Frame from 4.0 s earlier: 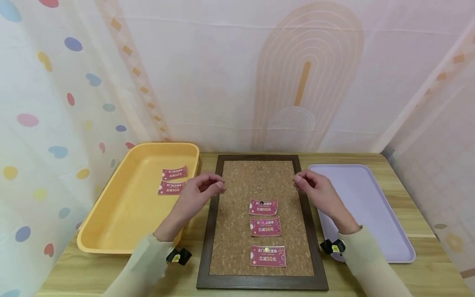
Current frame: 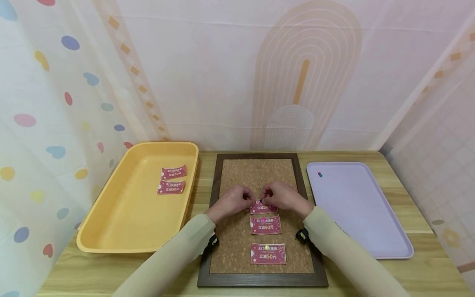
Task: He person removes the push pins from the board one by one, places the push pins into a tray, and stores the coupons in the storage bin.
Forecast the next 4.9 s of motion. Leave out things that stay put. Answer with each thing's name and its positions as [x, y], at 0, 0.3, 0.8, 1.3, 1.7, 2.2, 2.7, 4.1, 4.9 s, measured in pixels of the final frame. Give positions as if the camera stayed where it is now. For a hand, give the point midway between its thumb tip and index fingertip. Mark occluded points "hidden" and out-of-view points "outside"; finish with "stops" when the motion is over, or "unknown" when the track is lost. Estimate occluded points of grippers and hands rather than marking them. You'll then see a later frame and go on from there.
black push pin: [262, 200] [261, 200] [261, 201] [261, 201] [261, 200] [261, 201] [262, 201] [267, 194] [273, 190]
left hand: [243, 203] [243, 203] [243, 203] [242, 203] [242, 203] [242, 203] [242, 203] [242, 201] [235, 192]
right hand: [252, 200] [252, 200] [251, 200] [252, 200] [252, 200] [252, 200] [252, 201] [258, 193] [263, 189]

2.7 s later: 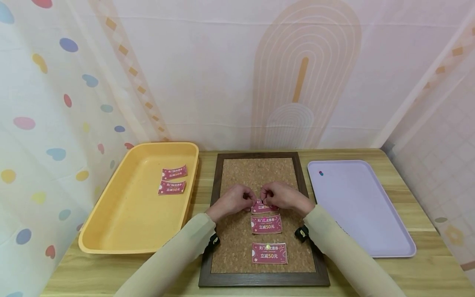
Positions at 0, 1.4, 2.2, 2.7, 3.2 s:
pink coupon: [264, 206] [264, 207] [258, 199] [254, 191] [248, 184]
black push pin: [263, 200] [268, 193] [273, 189] [276, 186] [282, 184]
left hand: [243, 202] [243, 200] [235, 192] [231, 185] [223, 180]
right hand: [253, 200] [258, 192] [263, 188] [266, 186] [273, 184]

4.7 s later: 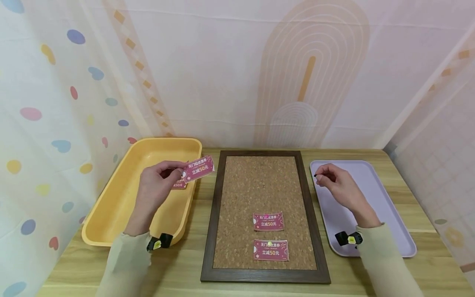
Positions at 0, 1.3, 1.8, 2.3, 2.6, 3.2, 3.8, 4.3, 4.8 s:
pink coupon: [197, 169] [175, 169] [174, 177] [171, 184] stops
black push pin: [315, 175] [333, 170] [336, 170] [333, 175] [331, 177] stops
left hand: [174, 167] [156, 165] [156, 172] [152, 179] [151, 182] [151, 185] [150, 172] [165, 169] [180, 171]
right hand: [305, 176] [323, 171] [325, 171] [323, 175] [321, 178] [319, 180] [319, 174] [312, 173] [307, 177]

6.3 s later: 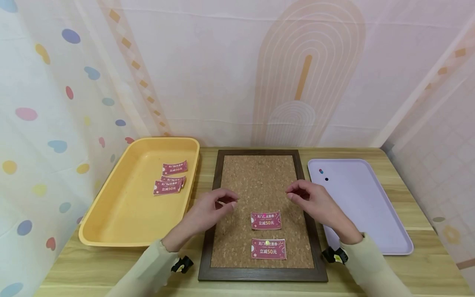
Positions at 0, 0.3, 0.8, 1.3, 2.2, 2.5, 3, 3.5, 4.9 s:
left hand: [227, 202] [232, 206] [239, 212] [240, 214] stops
right hand: [276, 194] [271, 197] [262, 205] [255, 209] [254, 213] stops

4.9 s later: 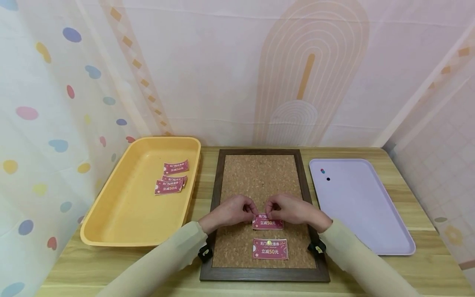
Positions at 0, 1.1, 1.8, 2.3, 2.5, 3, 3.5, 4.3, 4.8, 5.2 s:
pink coupon: [268, 221] [264, 215] [257, 207] [238, 196] [229, 190] [205, 176] [190, 170] [176, 171] [169, 178] [166, 182]
pink push pin: [268, 214] [278, 205] [286, 198] [293, 191] [298, 188] [311, 179] [321, 172] [335, 173] [334, 177] [334, 180]
left hand: [244, 216] [242, 207] [233, 201] [213, 190] [204, 186] [181, 173] [168, 166] [154, 166] [148, 172] [146, 176]
right hand: [257, 214] [267, 204] [276, 197] [283, 192] [288, 189] [302, 180] [310, 174] [323, 174] [323, 177] [322, 180]

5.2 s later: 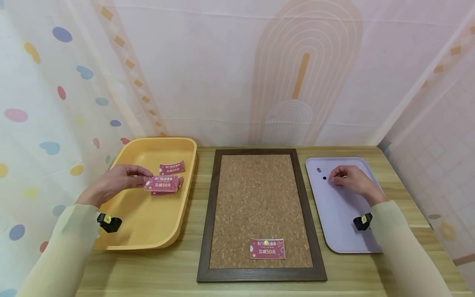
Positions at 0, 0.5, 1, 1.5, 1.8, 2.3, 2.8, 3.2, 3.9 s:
pink coupon: [161, 184] [161, 190] [162, 194] stops
left hand: [141, 178] [141, 185] [142, 188] [142, 191] [139, 183] [151, 173] [175, 180] [191, 191] [214, 215]
right hand: [318, 179] [320, 181] [319, 181] [319, 181] [319, 181] [320, 181] [314, 183] [308, 186] [293, 199]

